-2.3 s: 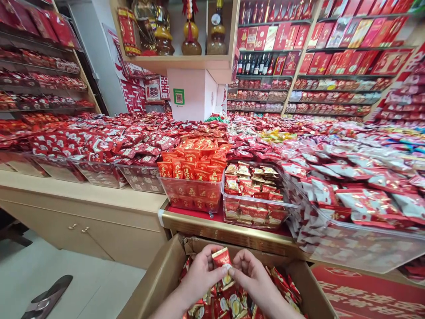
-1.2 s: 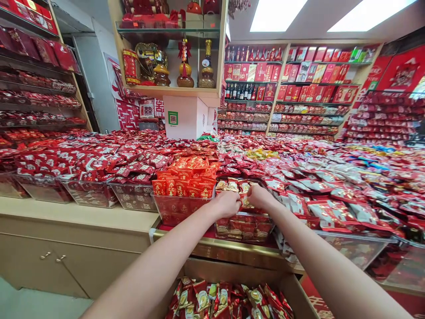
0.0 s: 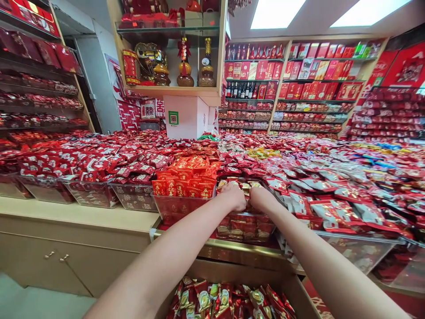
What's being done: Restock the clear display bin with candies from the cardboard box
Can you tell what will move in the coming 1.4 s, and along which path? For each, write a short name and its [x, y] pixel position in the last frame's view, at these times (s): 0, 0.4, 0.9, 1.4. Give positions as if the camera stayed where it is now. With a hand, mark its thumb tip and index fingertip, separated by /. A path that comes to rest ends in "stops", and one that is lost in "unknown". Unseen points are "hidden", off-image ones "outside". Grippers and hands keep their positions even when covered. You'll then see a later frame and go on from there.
left hand: [245, 203]/[242, 197] [234, 206]/[234, 209] [254, 217]/[239, 212] [261, 219]/[239, 208]
right hand: [253, 199]/[251, 197] [253, 198]/[248, 198] [238, 200]/[238, 201] [239, 194]/[236, 192]

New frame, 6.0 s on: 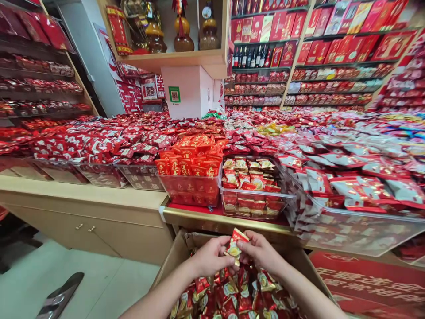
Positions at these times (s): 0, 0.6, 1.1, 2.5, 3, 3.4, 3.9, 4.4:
red and gold candy packet: [236, 246] [236, 249] [261, 212] hidden hidden hidden hidden hidden
left hand: [240, 265]/[243, 248] [240, 252]/[243, 248] [249, 211]/[255, 223] [266, 186]/[262, 190] [262, 190]/[259, 196] [267, 189]/[262, 195] stops
right hand: [237, 245]/[240, 247] [240, 242]/[240, 242] [277, 223]/[269, 224] unknown

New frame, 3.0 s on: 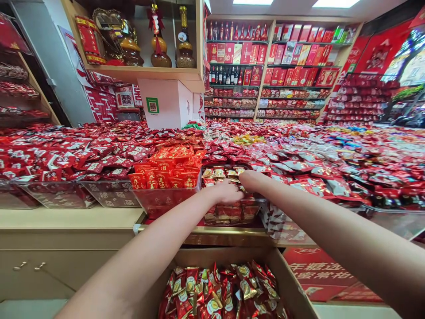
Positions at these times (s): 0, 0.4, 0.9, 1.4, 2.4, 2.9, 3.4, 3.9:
left hand: [239, 197]/[237, 203] [243, 196]/[240, 202] [245, 194]/[241, 199] [243, 194]/[239, 200] [242, 193]/[236, 202] [233, 185]/[243, 181] outside/[200, 313] outside

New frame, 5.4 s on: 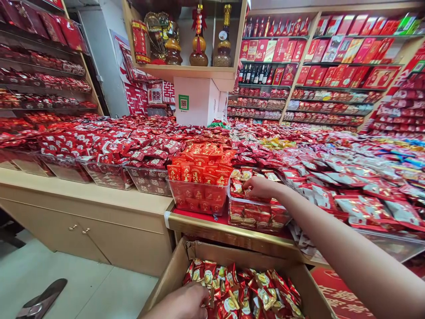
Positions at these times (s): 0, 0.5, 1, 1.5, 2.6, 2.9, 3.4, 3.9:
red and gold candy packet: hidden hidden hidden hidden [238, 255] [234, 268] [278, 185] hidden
right hand: [248, 196]/[243, 192] [247, 190]/[243, 186] [238, 294]/[239, 301] [247, 306]/[239, 309] [246, 265]/[242, 266] [242, 276]/[235, 270] [279, 188]/[280, 190] [280, 194]/[275, 197]

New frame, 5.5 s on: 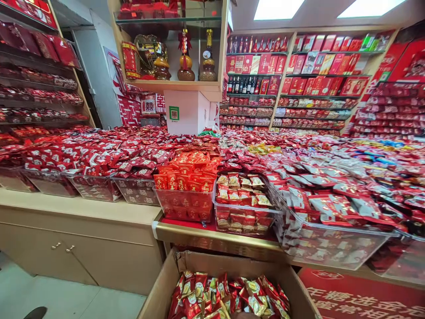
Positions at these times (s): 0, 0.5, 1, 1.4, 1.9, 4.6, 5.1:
left hand: [221, 315]/[226, 312] [210, 253]/[215, 255] [232, 318]/[232, 310] [238, 261]/[235, 263] [234, 256]/[228, 249] [213, 261]/[217, 256] [212, 276]/[216, 273]

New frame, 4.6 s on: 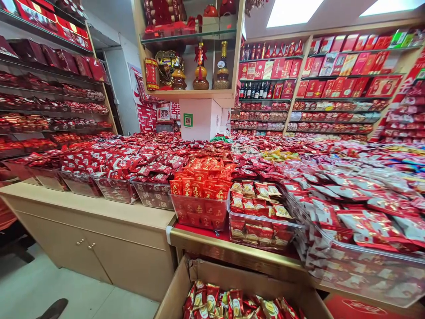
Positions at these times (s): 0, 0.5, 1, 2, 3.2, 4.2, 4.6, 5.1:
red and gold candy packet: hidden hidden outside [240, 299] [251, 190] [259, 206] [259, 206] hidden
left hand: [227, 272]/[231, 266] [226, 288]/[231, 286] outside [242, 311]/[241, 299] [240, 213]/[247, 216] [244, 214]/[254, 208] [243, 215]/[253, 207] [252, 220]/[261, 216]

